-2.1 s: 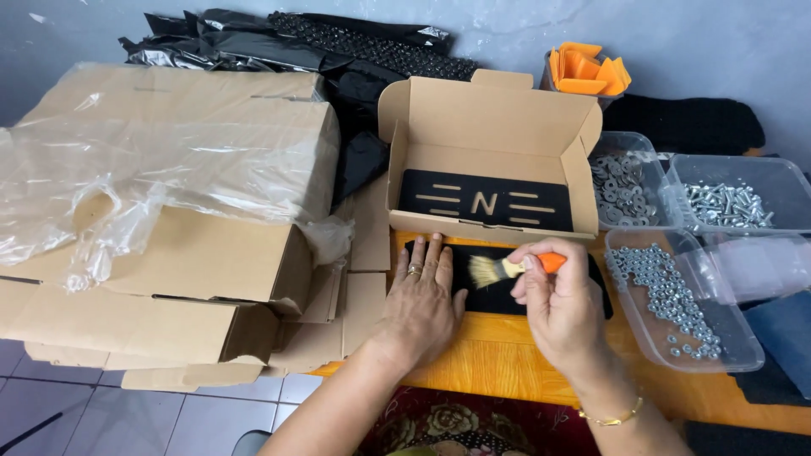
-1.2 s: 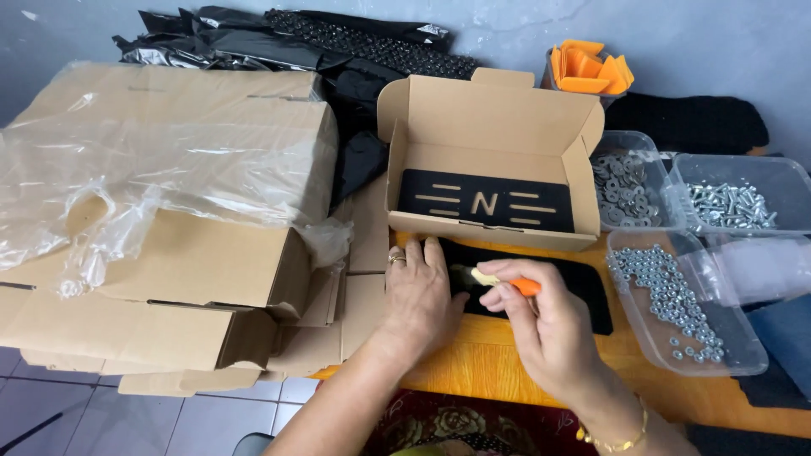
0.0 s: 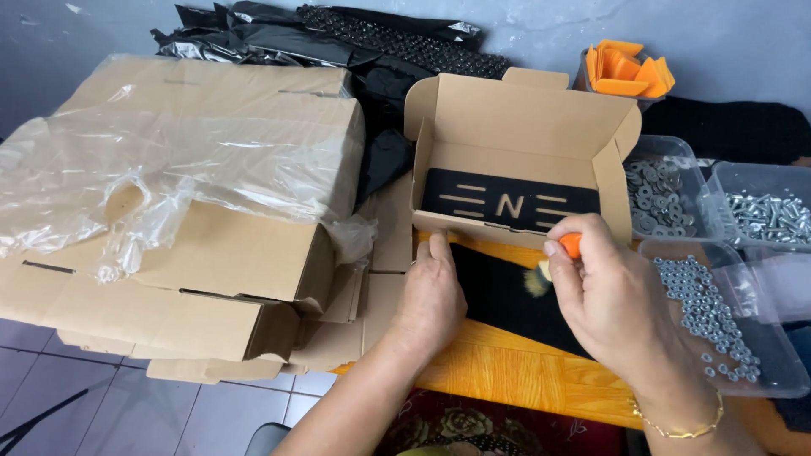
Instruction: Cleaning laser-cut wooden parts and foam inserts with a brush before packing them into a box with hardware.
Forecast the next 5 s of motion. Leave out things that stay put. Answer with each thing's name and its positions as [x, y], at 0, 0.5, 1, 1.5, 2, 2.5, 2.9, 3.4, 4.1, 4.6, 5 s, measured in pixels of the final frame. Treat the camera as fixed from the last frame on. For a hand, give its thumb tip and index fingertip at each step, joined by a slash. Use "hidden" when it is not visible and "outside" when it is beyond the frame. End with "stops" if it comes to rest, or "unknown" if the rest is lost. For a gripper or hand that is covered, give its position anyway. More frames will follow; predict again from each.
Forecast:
paintbrush with orange-tipped handle: [549, 267] [504, 250] [501, 286] [486, 303] [510, 310] [536, 298] [534, 297] [572, 283] [623, 285] [609, 290] [574, 311]
plain black foam insert: [530, 304] [517, 298] [522, 318] [553, 292] [543, 287] [538, 277] [535, 280] [524, 288] stops
left hand: [446, 284]/[436, 239] [448, 289]/[439, 248] [444, 290]/[447, 275] [437, 290]/[447, 278] [437, 295]/[450, 272] [430, 299]/[451, 271] [430, 300]/[446, 276] [431, 299]/[444, 278] [433, 301]/[446, 272] stops
right hand: [549, 251]/[549, 240] [514, 247]/[509, 238] [521, 282]/[520, 267] [510, 312]/[511, 290] [534, 322]/[536, 299] [558, 312]/[559, 299] [565, 308]/[569, 285] [591, 292]/[596, 277] [618, 291]/[627, 277] [604, 293]/[613, 278] [565, 333]/[565, 317]

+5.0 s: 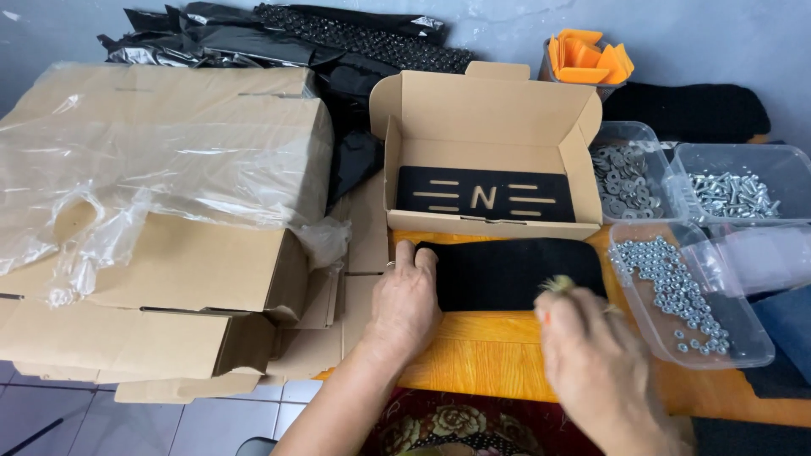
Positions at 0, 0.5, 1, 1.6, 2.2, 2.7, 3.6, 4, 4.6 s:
paintbrush with orange-tipped handle: [553, 296] [566, 302] [504, 307] [597, 276] [611, 286] [704, 348] [529, 322] [552, 301] [600, 297]
plain black foam insert: [507, 274] [510, 274] [514, 272] [513, 276] [511, 280] [519, 268] [512, 265] [500, 287] [511, 318]
left hand: [411, 299]/[427, 267] [416, 294]/[412, 238] [413, 296]/[417, 241] [416, 292]/[424, 272] [430, 294]/[430, 277] [420, 295]/[460, 297] [438, 280]/[429, 230] [444, 286]/[429, 243] [447, 290]/[423, 241]
right hand: [546, 319]/[545, 303] [570, 311]/[568, 297] [525, 315]/[526, 301] [594, 277]/[597, 263] [619, 298]/[626, 281] [733, 368]/[724, 362] [551, 343]/[551, 321] [557, 334]/[565, 316] [610, 305]/[618, 283]

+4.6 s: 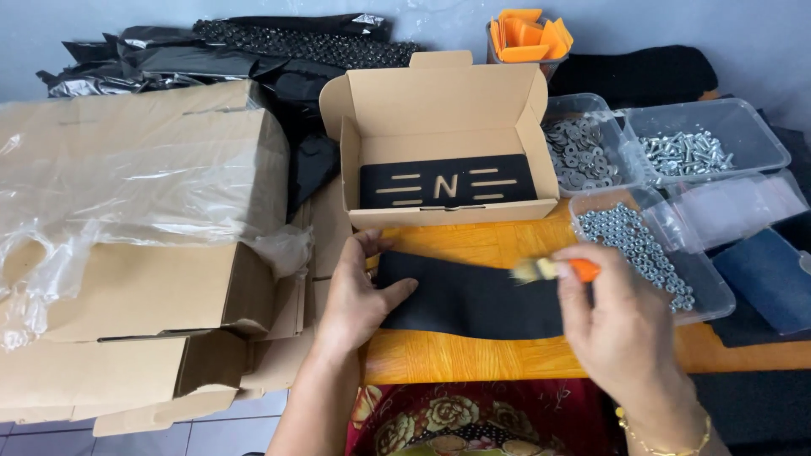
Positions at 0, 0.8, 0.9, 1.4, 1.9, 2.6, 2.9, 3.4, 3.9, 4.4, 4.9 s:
paintbrush with orange-tipped handle: [551, 269] [522, 273] [447, 286] [428, 280] [412, 258] [458, 235] [460, 240] [442, 265] [430, 250] [403, 293] [463, 281]
plain black foam insert: [479, 301] [476, 278] [484, 263] [483, 253] [497, 248] [468, 265] [468, 265] [459, 243] [458, 270] [464, 250] [469, 255]
left hand: [413, 282]/[385, 237] [390, 264]/[401, 245] [389, 262]/[404, 245] [390, 275]/[410, 257] [387, 274]/[405, 251] [388, 268]/[401, 249] [384, 266]/[397, 238] [376, 247]/[389, 237] [365, 240]/[379, 230] [364, 241]/[378, 228] [384, 260]/[384, 245]
right hand: [562, 275]/[566, 253] [539, 296]/[544, 272] [475, 308]/[469, 287] [457, 300]/[452, 277] [438, 272]/[432, 252] [471, 247]/[471, 232] [471, 247]/[470, 228] [465, 274]/[461, 258] [454, 271]/[448, 254] [434, 299]/[423, 287] [492, 288]/[489, 272]

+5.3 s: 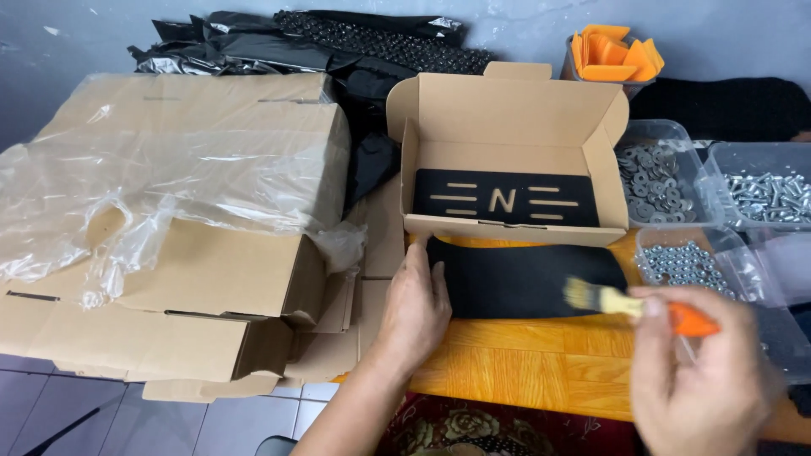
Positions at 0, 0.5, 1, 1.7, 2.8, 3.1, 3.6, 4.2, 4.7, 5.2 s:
paintbrush with orange-tipped handle: [626, 304] [615, 302] [643, 294] [558, 265] [616, 290] [485, 323] [492, 305] [480, 314] [488, 275] [467, 314]
plain black foam insert: [525, 281] [526, 282] [519, 280] [508, 276] [513, 275] [526, 279] [531, 277] [530, 276] [539, 264] [531, 276]
left hand: [437, 269]/[432, 235] [448, 270]/[434, 233] [432, 272]/[425, 226] [414, 273]/[423, 225] [422, 276]/[431, 235] [436, 259]/[442, 251] [438, 253]/[443, 280] [436, 249]/[439, 280] [436, 247]/[447, 266] [435, 245]/[439, 279]
right hand: [645, 303]/[656, 292] [621, 314]/[633, 294] [652, 305]/[668, 291] [574, 291]/[577, 273] [625, 298]/[629, 282] [512, 348]/[506, 329] [513, 330]/[510, 311] [506, 331]/[499, 314] [507, 306]/[500, 287] [488, 334]/[476, 316]

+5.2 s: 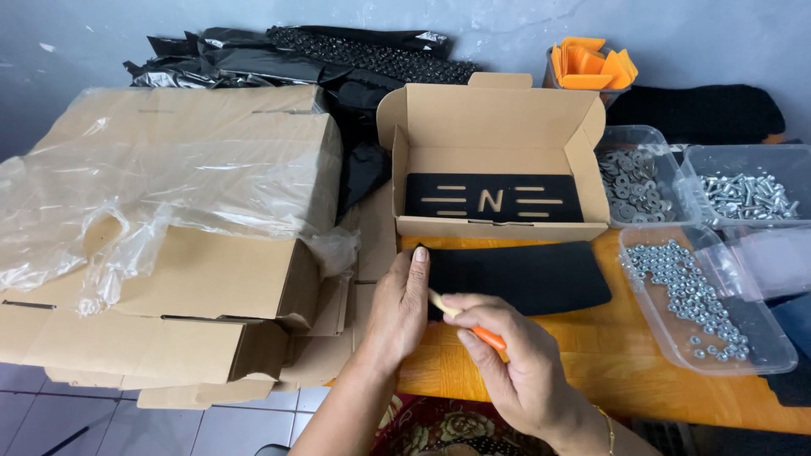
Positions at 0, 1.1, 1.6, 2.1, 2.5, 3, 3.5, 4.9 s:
paintbrush with orange-tipped handle: [452, 313] [632, 272] [615, 271] [713, 287] [754, 296] [743, 298] [743, 298] [722, 301]
plain black foam insert: [514, 277] [503, 281] [494, 277] [490, 279] [499, 281] [505, 300] [499, 324] [514, 316]
left hand: [422, 250]/[427, 283] [417, 286]/[411, 238] [409, 283]/[417, 271] [405, 279]/[412, 266] [403, 281]/[415, 274] [416, 283]/[415, 290] [413, 273]/[416, 246] [445, 292]/[410, 242]
right hand: [473, 332]/[462, 315] [625, 280]/[627, 264] [623, 302]/[624, 281] [743, 315]/[748, 297] [760, 338]/[750, 310] [600, 332]/[605, 302] [577, 365]/[566, 331] [720, 331]/[694, 302]

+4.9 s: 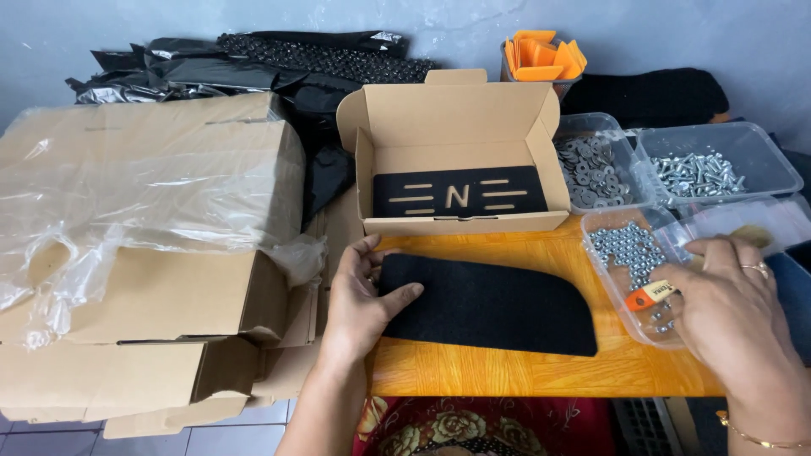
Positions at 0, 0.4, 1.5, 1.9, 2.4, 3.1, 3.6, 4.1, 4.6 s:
paintbrush with orange-tipped handle: [684, 275] [739, 300] [549, 292] [477, 322] [495, 314] [501, 290] [452, 301] [428, 352] [619, 284]
plain black foam insert: [488, 305] [491, 313] [465, 301] [477, 282] [472, 290] [476, 296] [488, 277] [490, 291] [480, 284]
left hand: [419, 287]/[382, 240] [424, 295]/[412, 254] [394, 298]/[410, 255] [397, 297]/[413, 256] [394, 294]/[410, 255] [392, 292]/[403, 243] [395, 289]/[404, 244] [393, 284]/[398, 242] [390, 282]/[397, 242]
right hand: [685, 304]/[659, 277] [739, 317]/[743, 300] [541, 314]/[544, 303] [496, 358]/[486, 340] [515, 360]/[495, 336] [499, 301]/[498, 291] [457, 324]/[454, 311] [447, 364]/[440, 355] [623, 292]/[624, 283]

